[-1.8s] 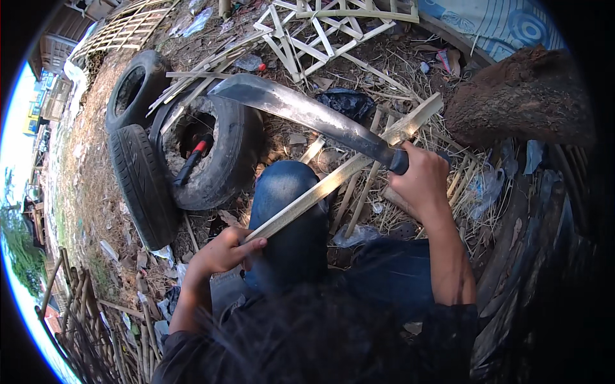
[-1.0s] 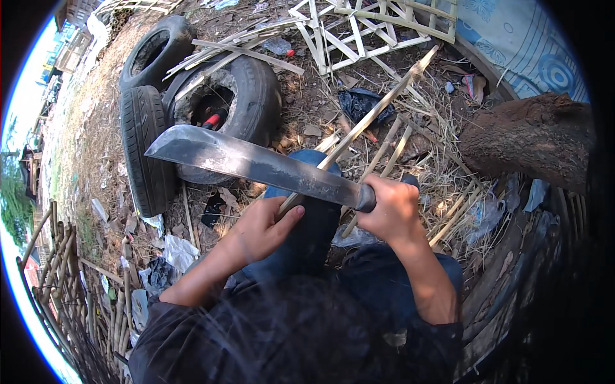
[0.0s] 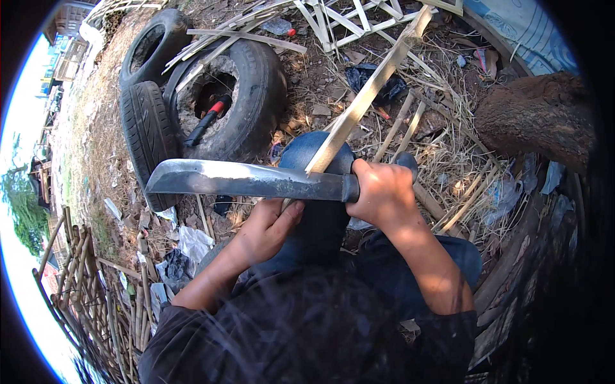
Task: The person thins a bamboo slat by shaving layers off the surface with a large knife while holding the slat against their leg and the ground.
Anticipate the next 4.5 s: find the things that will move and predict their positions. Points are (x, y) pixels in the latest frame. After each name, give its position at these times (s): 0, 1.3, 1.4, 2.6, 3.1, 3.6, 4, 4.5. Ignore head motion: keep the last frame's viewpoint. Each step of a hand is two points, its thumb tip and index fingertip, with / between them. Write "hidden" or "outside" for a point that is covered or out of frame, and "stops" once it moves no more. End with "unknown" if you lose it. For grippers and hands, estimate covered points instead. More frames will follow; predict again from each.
large machete with dark handle: (279, 183) (411, 72) (352, 112) (357, 70) (357, 80) (287, 167) (444, 54) (349, 69)
long flat bamboo slat: (352, 117) (374, 129) (375, 126) (357, 109) (363, 107) (362, 112) (357, 113) (353, 104)
left hand: (303, 201)/(307, 200) (300, 211)/(292, 222) (301, 213)/(295, 223) (289, 208)/(276, 200) (291, 203)/(277, 196) (292, 202)/(291, 183) (284, 203)/(277, 202) (286, 197)/(281, 200)
right hand: (353, 193)/(360, 177) (447, 141)/(453, 135) (413, 158)/(420, 145) (418, 136)/(427, 129) (416, 150)/(423, 138) (363, 183)/(371, 167) (462, 128)/(464, 127) (414, 148)/(424, 135)

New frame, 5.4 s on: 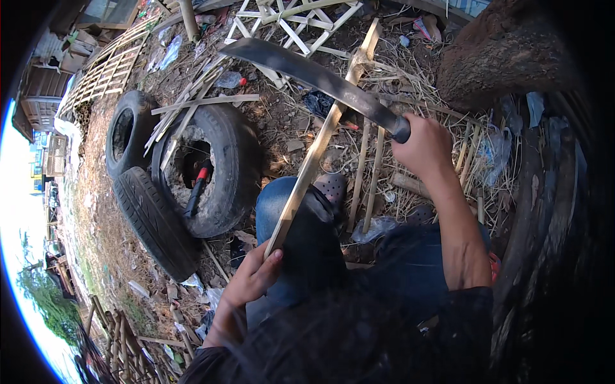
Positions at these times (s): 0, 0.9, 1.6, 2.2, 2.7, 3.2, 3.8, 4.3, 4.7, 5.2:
large machete with dark handle: (332, 84) (314, 101) (302, 131) (319, 119) (293, 106) (455, 34) (455, 45) (432, 43) (384, 30) (411, 6)
long flat bamboo slat: (319, 146) (308, 137) (313, 141) (311, 141) (324, 103) (396, 95) (378, 92) (365, 117) (338, 124) (299, 169)
left hand: (282, 249)/(284, 260) (276, 245)/(276, 264) (278, 249)/(277, 264) (280, 250)/(279, 262) (310, 230)/(314, 246) (382, 199)/(388, 220) (408, 195)/(411, 207) (325, 109)/(347, 77) (317, 106)/(312, 100) (264, 182)/(245, 183)
right hand: (401, 137)/(405, 129) (381, 141)/(386, 133) (375, 153)/(379, 142) (385, 146)/(388, 131) (371, 158)/(376, 142) (396, 142)/(408, 152) (395, 145)/(412, 143) (398, 149)/(401, 144) (408, 148)/(406, 139) (450, 137)/(457, 137)

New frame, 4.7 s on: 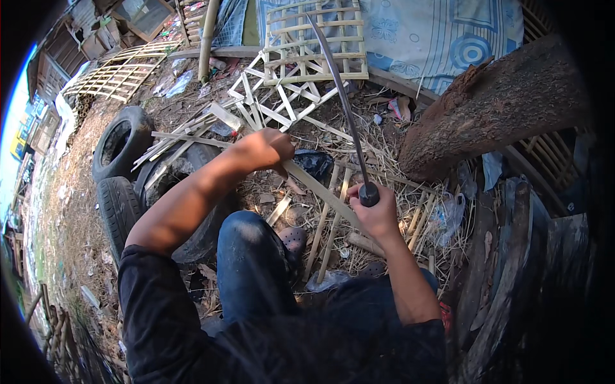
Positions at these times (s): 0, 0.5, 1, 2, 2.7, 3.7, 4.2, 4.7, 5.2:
large machete with dark handle: (347, 110) (367, 94) (254, 182) (246, 235) (314, 151) (294, 126) (233, 222) (306, 139) (419, 121)
long flat bamboo slat: (303, 177) (269, 204) (264, 216) (265, 230) (266, 226) (249, 217) (248, 226) (254, 232) (243, 218)
left hand: (290, 161)/(287, 157) (239, 213)/(224, 210) (248, 242)/(240, 245) (251, 257)/(248, 260) (248, 253)/(244, 262) (240, 250)/(237, 265) (241, 249)/(238, 269) (245, 248)/(240, 267) (236, 244)/(233, 266)
right hand: (353, 199)/(353, 192) (385, 189)/(390, 189) (314, 228)/(319, 216) (305, 233)/(308, 220) (364, 173)/(367, 160) (332, 191)/(338, 189) (287, 226)/(292, 209) (361, 161)/(364, 149) (433, 173)/(437, 174)

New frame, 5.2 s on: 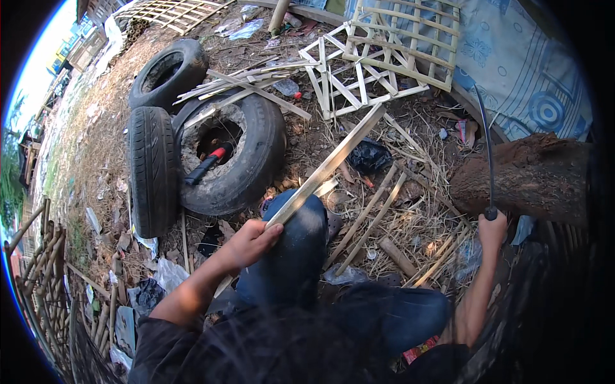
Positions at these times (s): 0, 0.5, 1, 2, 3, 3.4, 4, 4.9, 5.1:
large machete with dark handle: (490, 158) (289, 202) (428, 109) (305, 210) (375, 137) (325, 174) (470, 137) (499, 155) (416, 110)
long flat bamboo slat: (298, 199) (316, 206) (299, 211) (313, 212) (306, 223) (307, 218) (311, 205) (299, 203) (307, 205)
left hand: (282, 226)/(271, 248) (292, 236)/(278, 261) (273, 236)/(263, 262) (288, 252)/(276, 269) (292, 244)/(279, 263) (291, 244)/(274, 265) (282, 237)/(272, 262) (277, 236)/(265, 262) (284, 232)/(269, 263)
right hand: (485, 213)/(487, 215) (354, 222)/(360, 209) (446, 167)/(449, 167) (360, 244)/(368, 232) (419, 183)/(425, 174) (380, 205)/(388, 191) (440, 183)/(441, 190) (478, 197)/(479, 203) (426, 192)/(432, 195)

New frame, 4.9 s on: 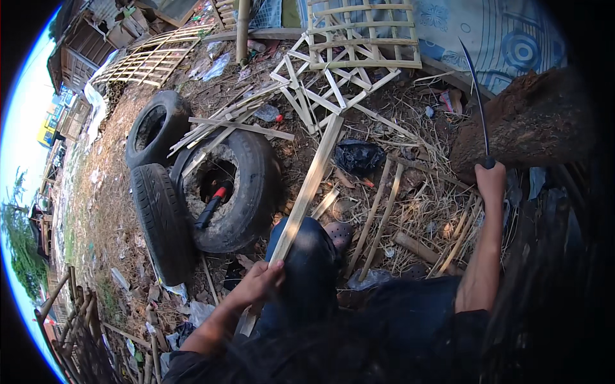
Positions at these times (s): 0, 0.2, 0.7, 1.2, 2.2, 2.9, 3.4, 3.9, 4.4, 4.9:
large machete with dark handle: (482, 115) (379, 102) (315, 192) (358, 146) (406, 96) (285, 211) (281, 237) (490, 101) (354, 162) (294, 237)
long flat bamboo slat: (293, 226) (301, 225) (297, 235) (301, 237) (311, 235) (310, 241) (305, 245) (296, 245) (312, 245) (312, 241)
left hand: (280, 261)/(275, 287) (284, 256)/(279, 287) (285, 259)/(274, 287) (290, 258)/(279, 284) (294, 257)/(295, 285) (308, 269)/(284, 266) (301, 266)/(287, 262) (289, 264)/(277, 263) (313, 269)/(289, 265) (310, 271)/(289, 269)
right hand: (474, 166)/(478, 171) (413, 181)/(420, 181) (373, 201)/(379, 190) (409, 182)/(417, 172) (435, 177)/(442, 178) (348, 247)/(354, 233) (344, 242)/(346, 226) (496, 166)/(501, 171) (410, 221)/(415, 214) (360, 231)/(361, 220)

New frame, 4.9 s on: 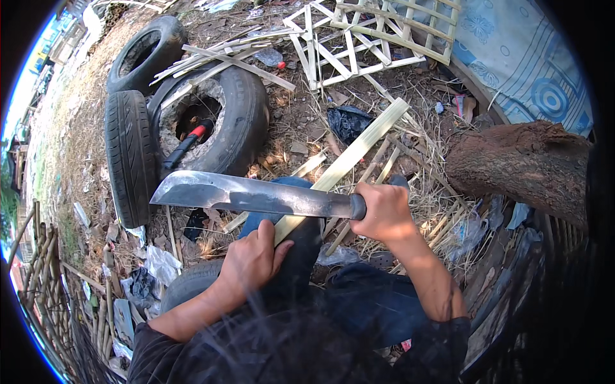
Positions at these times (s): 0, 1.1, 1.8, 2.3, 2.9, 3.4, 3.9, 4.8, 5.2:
large machete with dark handle: (279, 200) (380, 125) (287, 191) (290, 166) (260, 195) (291, 178) (492, 130) (278, 192) (488, 121)
long flat bamboo slat: (300, 210) (298, 209) (294, 211) (291, 207) (297, 215) (295, 216) (290, 211) (290, 213) (284, 219)
left hand: (291, 244)/(268, 236) (278, 236)/(264, 233) (281, 238)/(263, 235) (272, 235)/(264, 225) (285, 238)/(269, 246) (283, 234)/(270, 248) (278, 234)/(263, 245) (275, 241)/(263, 243) (267, 244)/(255, 244)
right hand: (354, 212)/(359, 200) (424, 205)/(431, 200) (363, 227)/(370, 215) (366, 225)/(374, 210) (333, 234)/(340, 223) (366, 210)/(370, 194) (479, 191)/(482, 195) (353, 214)/(361, 200) (477, 177)/(480, 180)

